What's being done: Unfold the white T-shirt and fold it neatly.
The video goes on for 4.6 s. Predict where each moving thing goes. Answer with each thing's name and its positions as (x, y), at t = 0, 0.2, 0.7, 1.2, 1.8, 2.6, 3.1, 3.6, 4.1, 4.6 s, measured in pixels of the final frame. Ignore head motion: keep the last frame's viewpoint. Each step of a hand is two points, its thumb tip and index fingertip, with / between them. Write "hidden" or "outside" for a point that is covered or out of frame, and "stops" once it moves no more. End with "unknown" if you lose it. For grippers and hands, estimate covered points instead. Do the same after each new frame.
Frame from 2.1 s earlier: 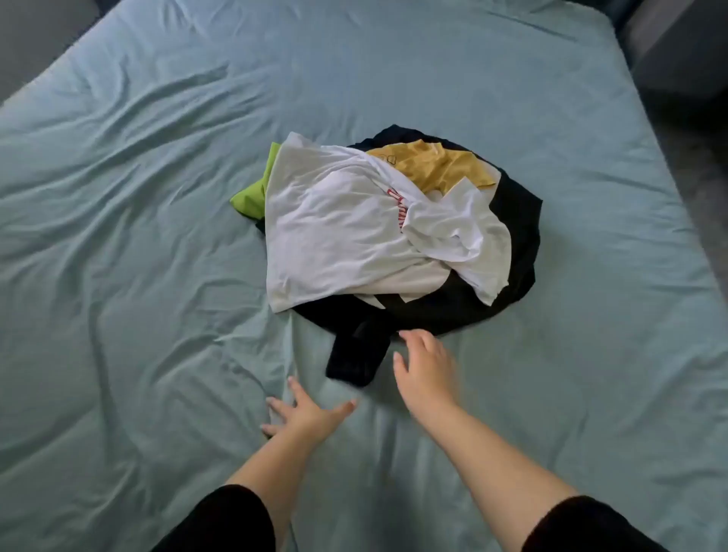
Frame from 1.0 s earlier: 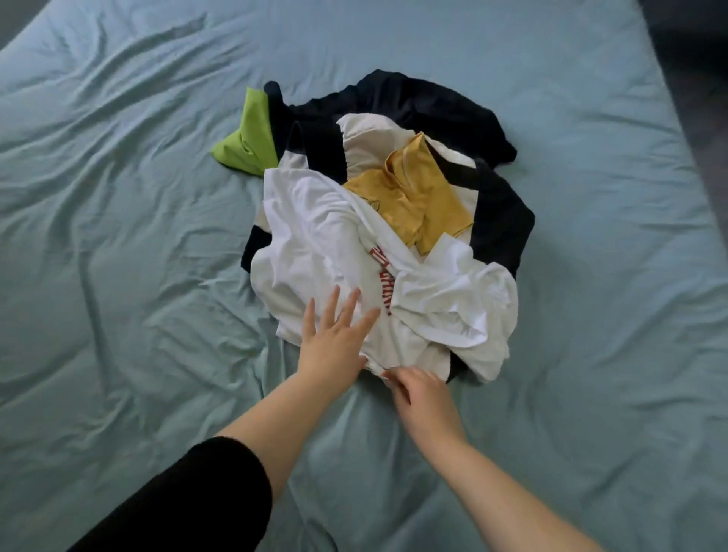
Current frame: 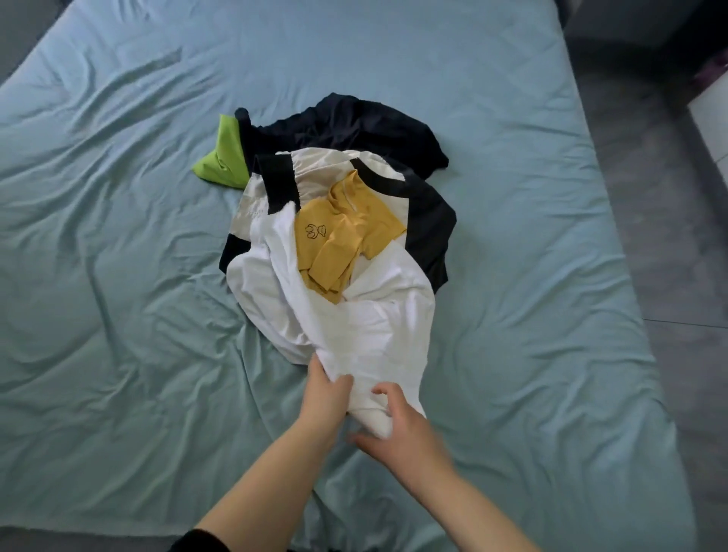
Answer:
white T-shirt with red print: (347, 324) (338, 341) (350, 381) (345, 380) (347, 374) (241, 424) (321, 424) (397, 483) (380, 396) (373, 353)
left hand: (348, 380)/(337, 346) (332, 398)/(309, 357) (336, 472)/(351, 464) (361, 433)/(350, 429) (359, 425)/(363, 426) (119, 418)/(136, 423) (210, 371)/(209, 396) (302, 364)/(282, 383) (304, 287)/(301, 295) (305, 267)/(290, 251)
right hand: (350, 435)/(365, 394) (416, 413)/(411, 407) (393, 441)/(386, 456) (364, 475)/(349, 466) (366, 436)/(370, 433) (358, 395)/(346, 388) (452, 372)/(437, 378) (494, 401)/(498, 422) (462, 294)/(465, 308) (433, 275)/(438, 261)

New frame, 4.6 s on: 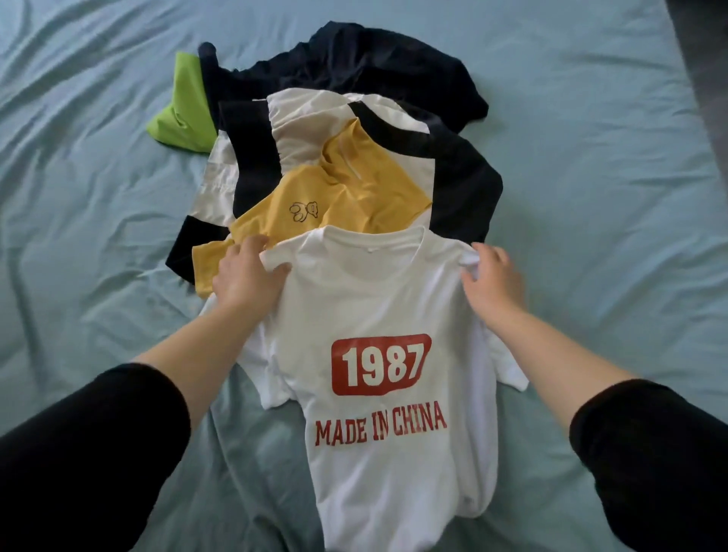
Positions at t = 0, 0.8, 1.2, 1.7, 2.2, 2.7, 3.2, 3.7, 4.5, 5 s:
white T-shirt with red print: (381, 387) (379, 403) (382, 403) (383, 401) (381, 415) (374, 454) (372, 445) (373, 462) (365, 458) (360, 452)
left hand: (285, 262)/(265, 240) (344, 468)/(362, 460) (410, 490)/(408, 475) (372, 506)/(378, 520) outside outside outside (241, 544)/outside (234, 487)/(237, 488) (243, 414)/(251, 395)
right hand: (468, 270)/(474, 249) (464, 470)/(460, 470) (426, 497)/(420, 500) (443, 480)/(440, 483) outside outside outside outside/(427, 513) outside/(287, 535) (249, 492)/(271, 431)

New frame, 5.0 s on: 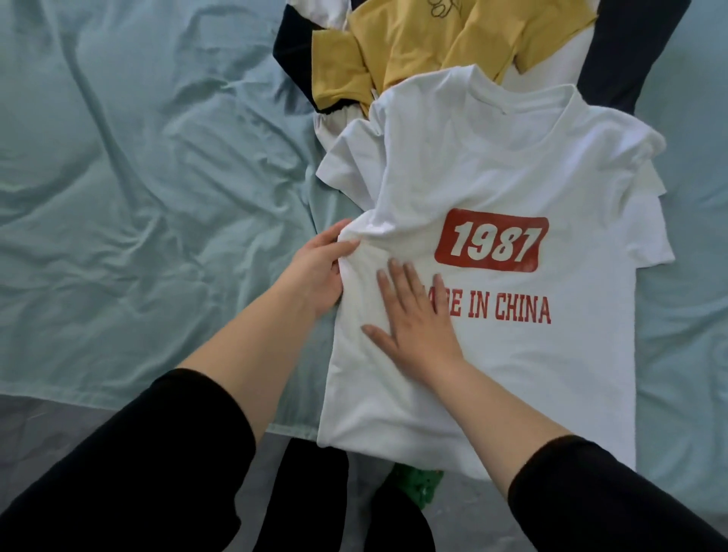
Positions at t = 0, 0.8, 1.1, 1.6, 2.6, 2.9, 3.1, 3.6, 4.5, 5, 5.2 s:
white T-shirt with red print: (487, 290) (480, 278) (479, 278) (476, 279) (482, 292) (482, 292) (482, 292) (491, 286) (478, 288) stops
left hand: (359, 246)/(364, 229) (275, 100)/(270, 109) (274, 123)/(267, 128) (317, 184)/(312, 196) (396, 284)/(381, 237) (463, 281)/(441, 232) (560, 274)/(548, 210) (592, 320)/(565, 228) (586, 320)/(562, 228) (534, 270)/(506, 221) (509, 288)/(483, 245)
right hand: (366, 320)/(384, 268) (354, 270)/(360, 222) (394, 173)/(425, 132) (372, 236)/(383, 192) (383, 349)/(397, 299) (486, 329)/(497, 280) (628, 269)/(648, 265) (646, 173)/(629, 191) (631, 221)/(637, 231) (553, 273)/(548, 239) (582, 287)/(598, 251)

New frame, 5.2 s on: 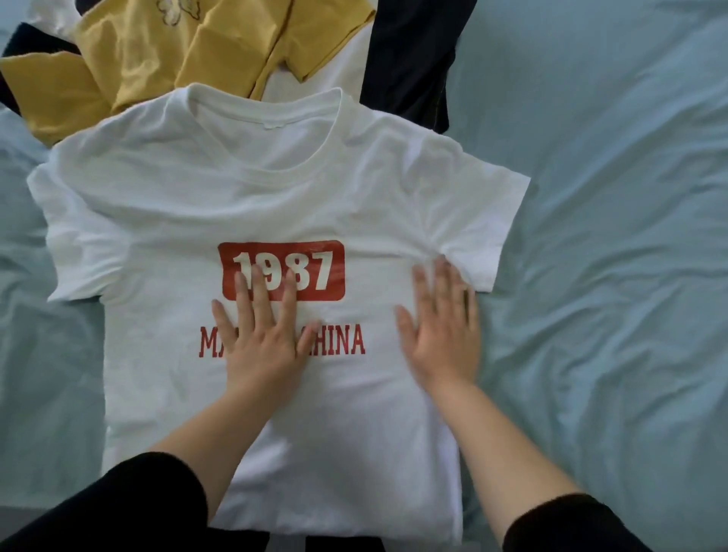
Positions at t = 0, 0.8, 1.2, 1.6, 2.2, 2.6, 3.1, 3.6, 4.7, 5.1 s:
white T-shirt with red print: (281, 324) (281, 324) (281, 325) (274, 312) (283, 288) (283, 288) (264, 241) (258, 227) (258, 227) (274, 220)
left hand: (316, 319)/(285, 272) (241, 542)/(256, 459) (124, 500)/(125, 516) (103, 432)/(125, 429) (226, 390)/(238, 325) (203, 335)/(185, 331) (124, 148)/(133, 157) (158, 128)/(150, 82) (379, 284)/(375, 221) (428, 258)/(410, 192)
right hand: (403, 309)/(421, 267) (354, 524)/(374, 460) (430, 519)/(437, 533) (467, 436)/(459, 442) (388, 356)/(381, 326) (375, 328)/(403, 331) (381, 129)/(392, 152) (343, 127)/(348, 83) (482, 269)/(501, 272) (489, 204)/(485, 215)

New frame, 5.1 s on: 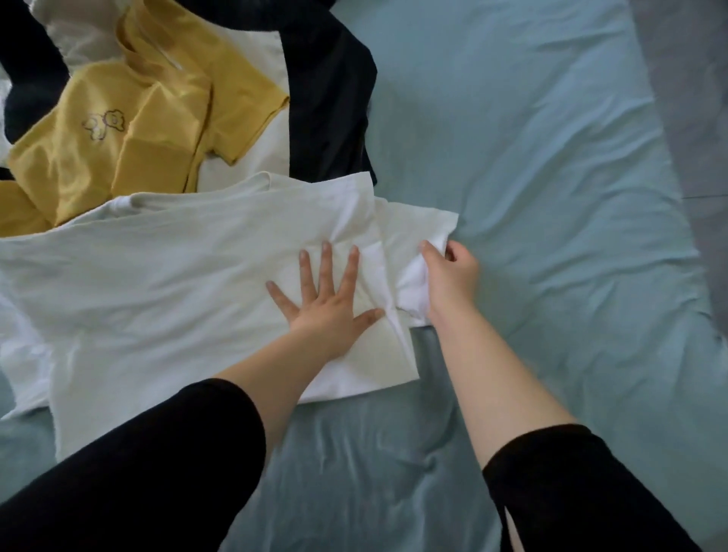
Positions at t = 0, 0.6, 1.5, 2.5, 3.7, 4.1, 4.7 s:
white T-shirt with red print: (222, 302) (216, 299) (214, 295) (201, 301) (135, 313) (115, 317) (166, 319)
left hand: (381, 304)/(351, 247) (332, 219)/(344, 229) (371, 292)/(360, 237) (26, 377)/(9, 394) (11, 409)/outside (57, 389)/(57, 373) (96, 382)/(88, 400)
right hand: (425, 246)/(424, 255) (359, 281)/(347, 255) (366, 383)/(379, 338) (64, 342)/(65, 326) (22, 342)/(43, 321) (36, 297)/(69, 311) (50, 277)/(52, 298)

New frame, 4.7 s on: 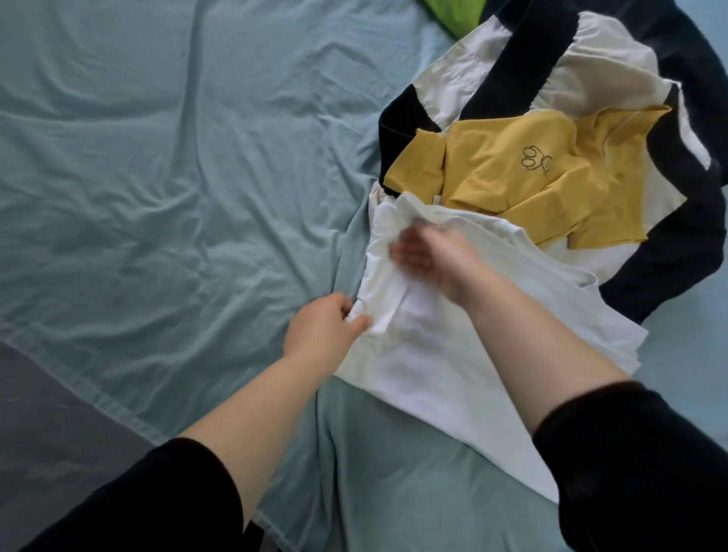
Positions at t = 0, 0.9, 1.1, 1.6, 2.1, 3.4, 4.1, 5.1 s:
white T-shirt with red print: (483, 332) (482, 334) (487, 336) (546, 379) (555, 378) stops
left hand: (370, 315)/(351, 320) (352, 331)/(348, 338) (366, 343)/(357, 345) (524, 437)/(519, 430) (593, 456)/(593, 436) (576, 385)/(589, 340) (485, 433)/(467, 390) (509, 409)/(536, 371)
right hand: (414, 223)/(400, 237) (342, 273)/(381, 250) (388, 272)/(387, 256) (584, 356)/(577, 383) (630, 368)/(627, 374) (599, 374)/(606, 348) (554, 473)/(582, 460) (537, 414)/(557, 381)

